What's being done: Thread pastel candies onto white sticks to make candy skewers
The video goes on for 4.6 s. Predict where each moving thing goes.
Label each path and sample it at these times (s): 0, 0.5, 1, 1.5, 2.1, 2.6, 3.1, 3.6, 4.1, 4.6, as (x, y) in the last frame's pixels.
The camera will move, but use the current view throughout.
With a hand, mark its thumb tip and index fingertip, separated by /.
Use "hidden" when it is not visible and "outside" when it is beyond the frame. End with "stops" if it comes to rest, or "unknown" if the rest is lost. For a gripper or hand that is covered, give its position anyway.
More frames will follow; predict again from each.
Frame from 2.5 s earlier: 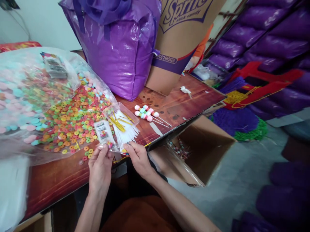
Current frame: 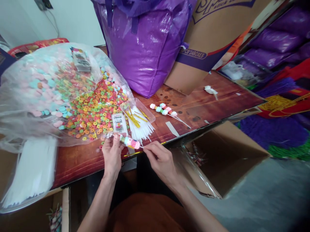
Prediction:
pastel candy skewer with pink end: (130, 142) (121, 137) (104, 135) (111, 130) (121, 127) (127, 128) (127, 131) (130, 130) (127, 127) (103, 163)
clear printed candy wrapper: (122, 140) (119, 135) (102, 132) (111, 128) (121, 125) (128, 126) (128, 130) (131, 128) (127, 126) (100, 166)
gold twist tie: hidden hidden hidden (132, 119) (120, 138) (126, 142) (124, 146) (126, 144) (128, 144) (120, 144)
left hand: (119, 134)/(119, 134) (126, 138)/(127, 137) (115, 147)/(118, 147) (115, 143)/(113, 146) (120, 137)/(116, 139) (126, 141)/(124, 143) (126, 144)/(124, 147) (127, 144)/(126, 143) (128, 141)/(124, 143) (97, 140)/(113, 144)
right hand: (147, 148)/(142, 152) (133, 146)/(137, 140) (117, 152)/(121, 158) (139, 119)/(138, 120) (130, 138)/(129, 141) (132, 141)/(129, 144) (128, 144)/(129, 149) (128, 143)/(129, 145) (130, 144)/(124, 145) (125, 142)/(125, 147)

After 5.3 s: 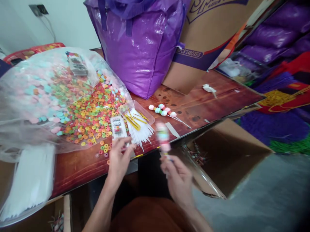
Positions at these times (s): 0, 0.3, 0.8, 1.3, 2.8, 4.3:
pastel candy skewer with pink end: (163, 139) (207, 153) hidden hidden hidden hidden
pastel candy skewer with green band: (157, 110) (157, 110) (157, 110) (157, 110) (158, 110) (142, 140)
clear printed candy wrapper: (163, 136) (206, 153) hidden hidden hidden hidden
clear printed candy wrapper: (118, 128) (120, 132) (121, 129) (127, 139) (125, 138) (120, 138)
gold twist tie: (166, 155) (211, 145) hidden hidden hidden hidden
left hand: (131, 144)/(131, 141) (118, 133)/(119, 134) (123, 135)/(123, 133) (126, 141)/(122, 142) (114, 133)/(114, 139) (106, 136)/(107, 141)
right hand: (168, 158)/(165, 160) (195, 150)/(191, 149) (133, 149)/(130, 144) (131, 140)/(133, 144) (168, 117)/(166, 118) (163, 145)/(160, 146)

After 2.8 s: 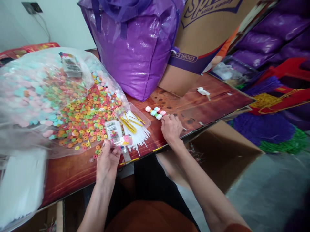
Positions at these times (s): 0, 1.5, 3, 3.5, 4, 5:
pastel candy skewer with green band: (154, 113) (137, 144) (126, 151) (117, 150) (113, 147) (88, 152)
clear printed candy wrapper: (120, 141) (114, 142) (115, 147) (114, 147) (113, 146) (83, 149)
left hand: (109, 137)/(109, 143) (100, 141)/(102, 145) (107, 140)/(112, 141) (113, 142)/(118, 143) (115, 144)/(120, 143) (101, 159)/(105, 154)
right hand: (163, 119)/(161, 121) (158, 150)/(155, 151) (142, 155)/(140, 160) (129, 158)/(132, 166) (124, 155)/(128, 165) (105, 156)/(104, 165)

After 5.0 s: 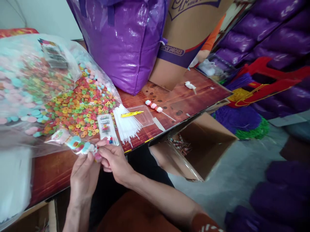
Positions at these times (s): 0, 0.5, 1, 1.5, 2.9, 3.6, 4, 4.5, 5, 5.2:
pastel candy skewer with green band: (78, 146) (87, 135) (97, 131) (102, 130) (112, 131) (118, 130) (112, 129) (93, 143) (103, 137) (145, 131)
clear printed candy wrapper: (73, 142) (87, 132) (97, 128) (101, 128) (112, 129) (119, 128) (112, 127) (90, 142) (101, 135) (144, 129)
gold twist tie: hidden (124, 116) (124, 118) (125, 118) (113, 148) (113, 145) (112, 144) (110, 150) (112, 159) (147, 148)
left hand: (92, 151)/(97, 147) (94, 145)/(90, 151) (99, 142)/(99, 148) (104, 141)/(101, 143) (113, 145)/(111, 149) (114, 145)/(114, 143) (113, 144)/(110, 144) (92, 143)/(105, 145) (111, 150)/(112, 148) (118, 141)/(118, 136)
right hand: (97, 148)/(96, 157) (129, 115)/(127, 117) (129, 117)/(128, 119) (131, 112)/(129, 114) (116, 143)/(120, 149) (113, 143)/(118, 147) (120, 147)/(112, 147) (114, 146)/(111, 152) (113, 156)/(111, 166) (151, 149)/(149, 154)

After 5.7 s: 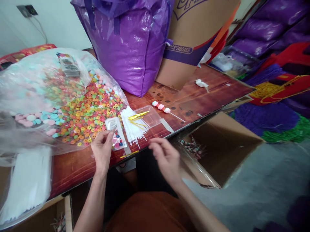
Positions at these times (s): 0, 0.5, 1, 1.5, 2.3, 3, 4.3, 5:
pink, red and white candy skewer: (161, 107) (161, 107) (161, 107) (162, 106) (137, 134) (124, 141) (112, 140) (99, 137)
clear printed candy wrapper: (115, 132) (119, 141) (123, 143) (122, 136) (114, 136) (116, 141) (110, 139) (97, 134)
left hand: (114, 132)/(113, 132) (108, 141)/(117, 138) (115, 139)/(114, 141) (110, 132)/(109, 136) (101, 137)/(104, 139) (107, 137)/(109, 138) (114, 141)/(118, 140) (109, 146)/(112, 144)
right hand: (153, 144)/(151, 141) (122, 144)/(124, 148) (131, 141)/(140, 152) (170, 114)/(169, 117) (156, 136)/(151, 138) (141, 147)/(137, 150) (122, 155)/(124, 146) (119, 147)/(120, 149)

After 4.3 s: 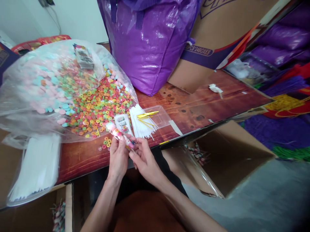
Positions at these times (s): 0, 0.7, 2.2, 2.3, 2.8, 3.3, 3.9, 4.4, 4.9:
pink, red and white candy skewer: (121, 135) (111, 130) (129, 126) (128, 126) (132, 126) (136, 130) (135, 126) (138, 128) (146, 142)
clear printed candy wrapper: (120, 134) (109, 128) (129, 124) (129, 124) (132, 124) (136, 128) (135, 124) (137, 126) (135, 136)
gold twist tie: hidden hidden (123, 139) (122, 138) (126, 138) (135, 145) (136, 144) (135, 146) (142, 155)
left hand: (125, 136)/(127, 136) (120, 141)/(123, 139) (127, 140)/(124, 143) (128, 141)/(125, 144) (131, 137)/(127, 142) (136, 142)/(134, 146) (135, 140)/(132, 142) (132, 135)/(137, 137) (138, 153)/(137, 154)
right hand: (130, 151)/(132, 142) (129, 143)/(129, 145) (128, 140)/(131, 145) (129, 140)/(132, 145) (133, 140)/(133, 144) (139, 144)/(139, 148) (141, 143)/(137, 146) (140, 143)/(135, 144) (150, 153)/(142, 156)

